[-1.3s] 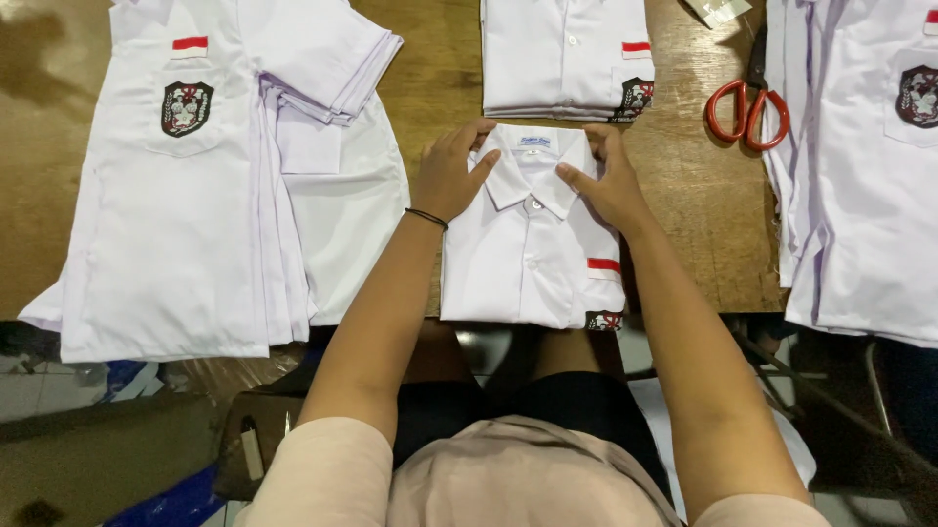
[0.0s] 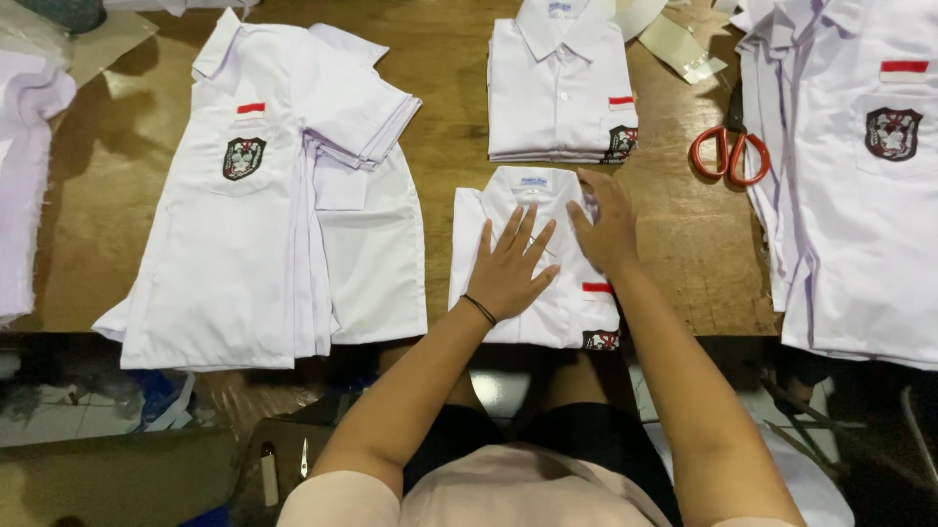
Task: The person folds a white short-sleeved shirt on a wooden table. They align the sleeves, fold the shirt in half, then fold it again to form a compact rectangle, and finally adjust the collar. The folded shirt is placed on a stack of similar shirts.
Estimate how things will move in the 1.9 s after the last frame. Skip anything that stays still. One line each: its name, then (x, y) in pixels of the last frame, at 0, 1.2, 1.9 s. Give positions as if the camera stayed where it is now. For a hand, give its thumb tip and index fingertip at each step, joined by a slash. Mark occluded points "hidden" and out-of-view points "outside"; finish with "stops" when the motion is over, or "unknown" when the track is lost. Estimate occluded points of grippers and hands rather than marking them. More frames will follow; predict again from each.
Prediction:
left hand: (559, 266)/(554, 222) (477, 259)/(450, 221) (466, 246)/(457, 226)
right hand: (569, 206)/(578, 173) (573, 258)/(595, 231) (601, 262)/(602, 243)

